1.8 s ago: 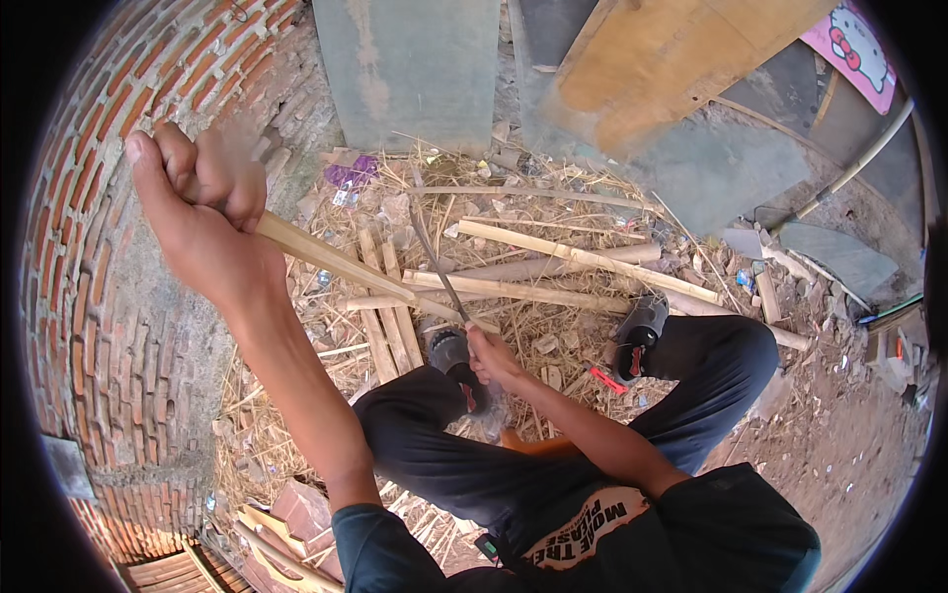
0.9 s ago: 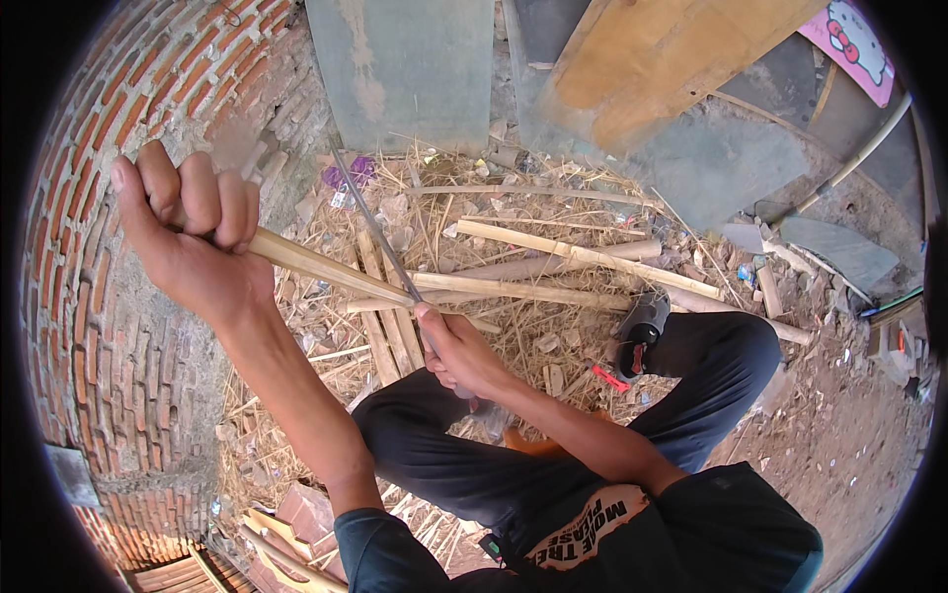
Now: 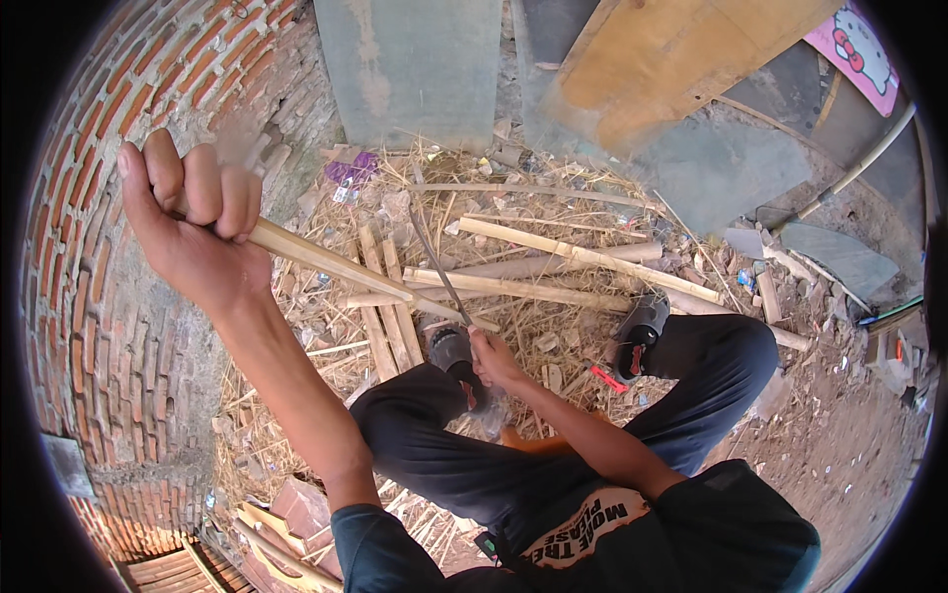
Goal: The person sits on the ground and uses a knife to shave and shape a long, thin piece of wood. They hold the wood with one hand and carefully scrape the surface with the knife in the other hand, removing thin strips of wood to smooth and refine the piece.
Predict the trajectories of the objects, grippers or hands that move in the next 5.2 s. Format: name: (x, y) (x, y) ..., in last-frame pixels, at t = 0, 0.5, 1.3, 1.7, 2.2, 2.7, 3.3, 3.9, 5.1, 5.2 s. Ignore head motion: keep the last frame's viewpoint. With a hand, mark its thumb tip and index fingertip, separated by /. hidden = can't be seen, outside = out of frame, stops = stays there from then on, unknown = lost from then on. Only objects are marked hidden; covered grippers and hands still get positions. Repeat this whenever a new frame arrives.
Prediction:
long flat bamboo strip: (332, 267) (334, 268) (337, 262) (337, 257) (340, 253) (324, 268) (329, 265) (337, 248) (235, 345) (235, 322)
long knife with gray handle: (450, 289) (425, 277) (484, 320) (484, 326) (521, 347) (521, 349) (522, 353) (521, 353) (539, 322) (553, 306)
right hand: (466, 323)/(472, 354) (458, 319)/(464, 352) (492, 344)/(499, 368) (507, 360)/(515, 385) (521, 364)/(532, 387) (523, 366)/(536, 389) (532, 368)/(542, 391) (536, 364)/(549, 392) (551, 339)/(556, 368) (563, 327)/(566, 356)

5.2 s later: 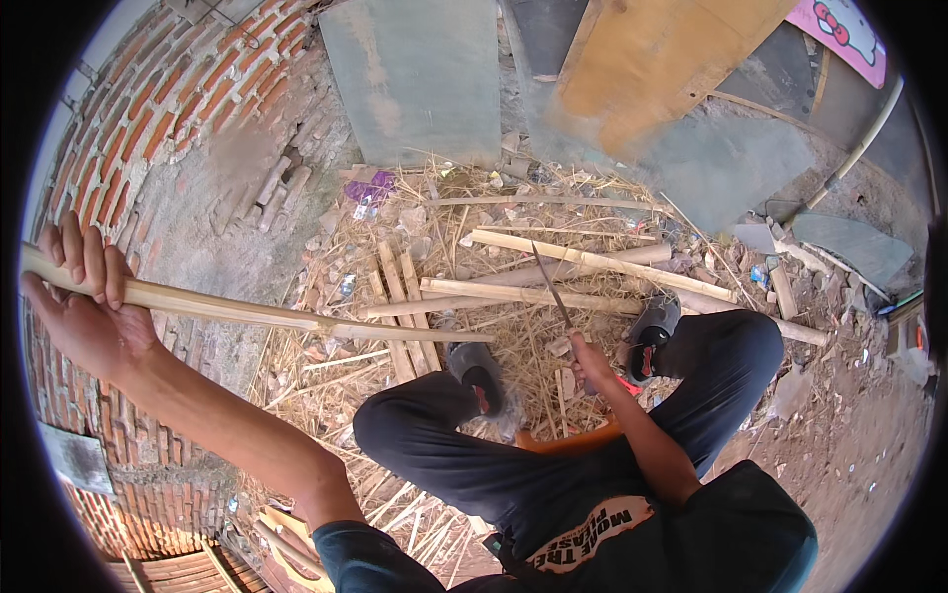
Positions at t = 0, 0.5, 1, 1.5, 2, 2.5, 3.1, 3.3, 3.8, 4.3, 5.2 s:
long flat bamboo strip: (259, 314) (354, 219) (375, 191) (365, 214) (337, 239) (332, 253) (340, 259) (340, 255) (334, 244) (336, 249) (330, 272)
long knife with gray handle: (563, 310) (576, 288) (552, 273) (446, 255) (423, 267) (425, 281) (434, 289) (431, 284) (437, 279) (449, 293) (428, 286)
right hand: (573, 330)/(578, 359) (589, 314)/(586, 346) (571, 303)/(561, 341) (479, 286)/(482, 338) (452, 308)/(465, 347) (456, 318)/(468, 357) (458, 323)/(471, 355) (458, 315)/(471, 353) (463, 312)/(472, 350) (473, 322)/(482, 354) (461, 321)/(472, 359)

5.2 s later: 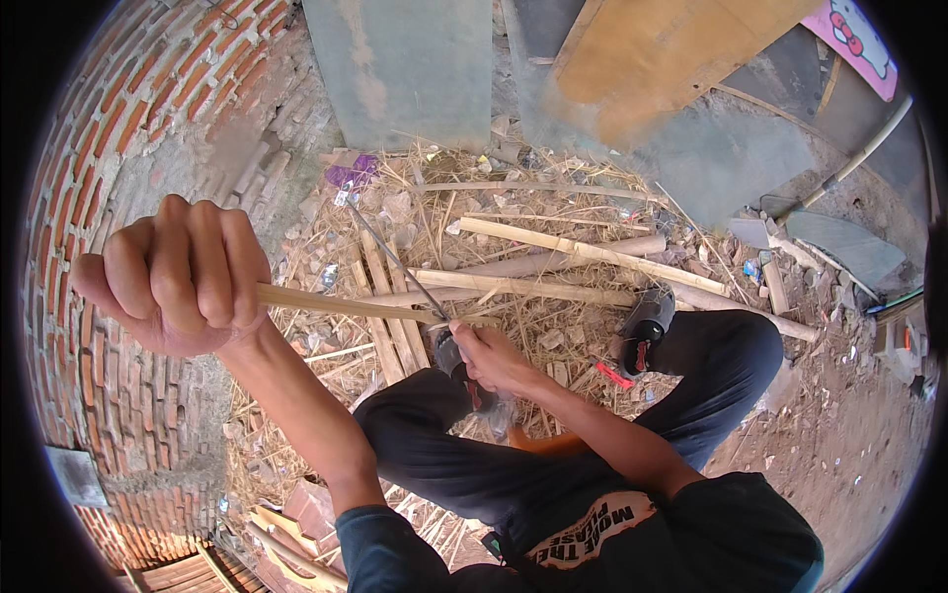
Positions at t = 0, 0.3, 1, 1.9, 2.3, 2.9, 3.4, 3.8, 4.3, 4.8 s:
long flat bamboo strip: (315, 302) (319, 307) (313, 312) (313, 314) (309, 339) (310, 295) (309, 289) (312, 288) (323, 259) (322, 252)
long knife with gray handle: (419, 288) (382, 289) (406, 293) (427, 295) (446, 320) (447, 313) (411, 290) (471, 310) (476, 308) (527, 350)
left hand: (73, 262)/(146, 315) (72, 275)/(152, 327) (73, 271)/(148, 321) (78, 288)/(156, 332) (79, 330)/(155, 351) (81, 249)/(149, 303) (82, 242)/(147, 293) (87, 244)/(148, 282) (144, 150)/(172, 180) (149, 136)/(180, 168)
right hand: (456, 325)/(468, 365) (425, 327)/(447, 370) (442, 336)/(461, 374) (463, 333)/(476, 373) (478, 345)/(491, 381) (467, 346)/(477, 370) (447, 337)/(457, 367) (495, 342)/(500, 364) (491, 347)/(497, 344) (522, 377)/(529, 373)

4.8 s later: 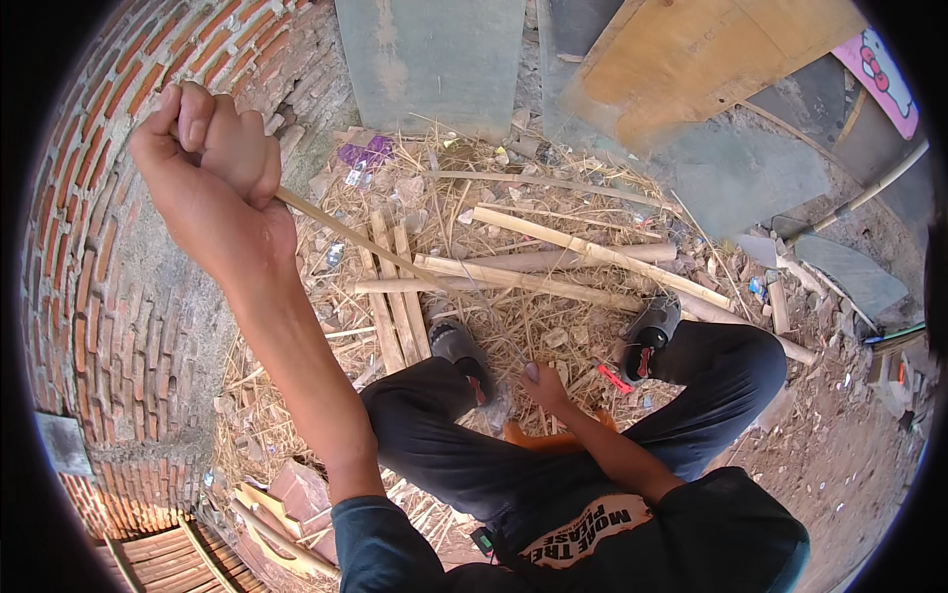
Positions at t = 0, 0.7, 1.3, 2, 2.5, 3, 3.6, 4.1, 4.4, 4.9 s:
long flat bamboo strip: (341, 228) (343, 238) (341, 250) (347, 245) (319, 270) (342, 267) (342, 268) (338, 272) (333, 270) (329, 258)
long knife with gray handle: (529, 344) (510, 340) (482, 317) (539, 345) (528, 341) (417, 277) (455, 291) (431, 282) (412, 272) (432, 279)
left hand: (164, 94)/(195, 128) (171, 109)/(186, 154) (158, 132)/(173, 170) (164, 126)/(171, 171) (116, 195)/(136, 234) (140, 172)/(164, 226) (140, 179)/(162, 233) (137, 191)/(164, 251) (132, 193)/(160, 243) (131, 166)/(154, 209)
right hand: (522, 371)/(529, 368) (515, 362)/(520, 370) (510, 354)/(523, 369) (555, 362)/(565, 385) (547, 363)/(556, 393) (450, 342)/(456, 364) (462, 332)/(466, 357) (443, 324)/(452, 355) (425, 325)/(438, 353) (440, 320)/(446, 347)

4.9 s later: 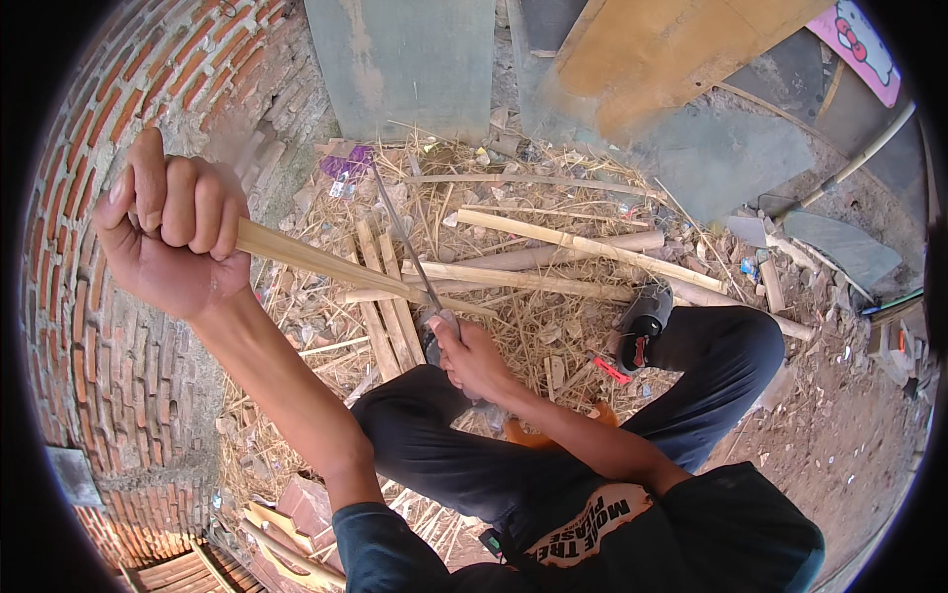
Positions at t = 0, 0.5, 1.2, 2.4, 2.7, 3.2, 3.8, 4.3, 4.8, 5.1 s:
long flat bamboo strip: (315, 261) (323, 266) (322, 260) (318, 274) (315, 274) (325, 237) (333, 247) (323, 252) (325, 257) (328, 261)
long knife with gray handle: (424, 279) (451, 281) (474, 299) (384, 274) (453, 288) (495, 283) (415, 265) (447, 290) (399, 267) (438, 283)
left hand: (116, 179)/(140, 221) (117, 184)/(146, 235) (118, 183)/(143, 230) (109, 209)/(142, 260) (106, 216)/(138, 263) (131, 132)/(158, 169) (126, 145)/(147, 206) (125, 156)/(143, 216) (124, 167)/(142, 222) (124, 174)/(143, 232)
right hand: (433, 320)/(441, 346) (462, 319)/(470, 341) (486, 329)/(494, 346) (404, 330)/(419, 352) (461, 328)/(470, 347) (500, 322)/(501, 344) (430, 319)/(443, 345) (456, 325)/(467, 348) (420, 323)/(437, 345) (447, 324)/(457, 346)

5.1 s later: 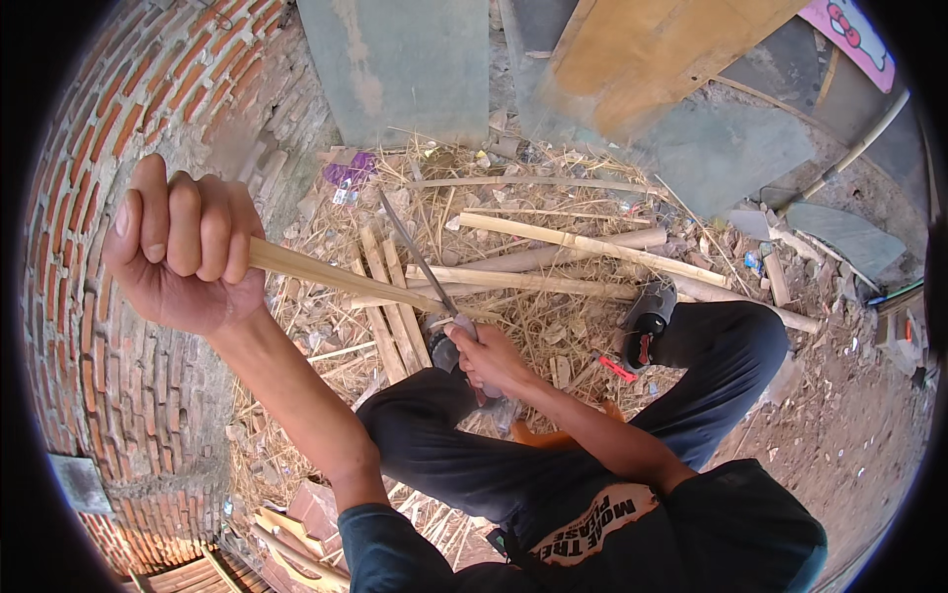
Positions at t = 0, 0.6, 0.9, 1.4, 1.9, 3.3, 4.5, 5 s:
long flat bamboo strip: (320, 273) (316, 288) (317, 290) (315, 258) (321, 241) (276, 290) (325, 223) (333, 217)
long knife with gray handle: (437, 288) (453, 305) (430, 302) (474, 301) (478, 305) (547, 281) (571, 275) (571, 275)
left hand: (125, 200)/(146, 252) (118, 228)/(141, 270) (121, 232)/(144, 272) (214, 314)/(259, 160) (387, 225)/(396, 263) (232, 239)/(280, 275) (372, 177)/(390, 223) (382, 186)/(396, 226)
right hand: (448, 328)/(458, 350) (466, 345)/(475, 358) (449, 351)/(460, 358) (487, 344)/(494, 354) (490, 347)/(500, 355) (546, 327)/(548, 340) (565, 318)/(570, 334) (564, 317)/(569, 333)

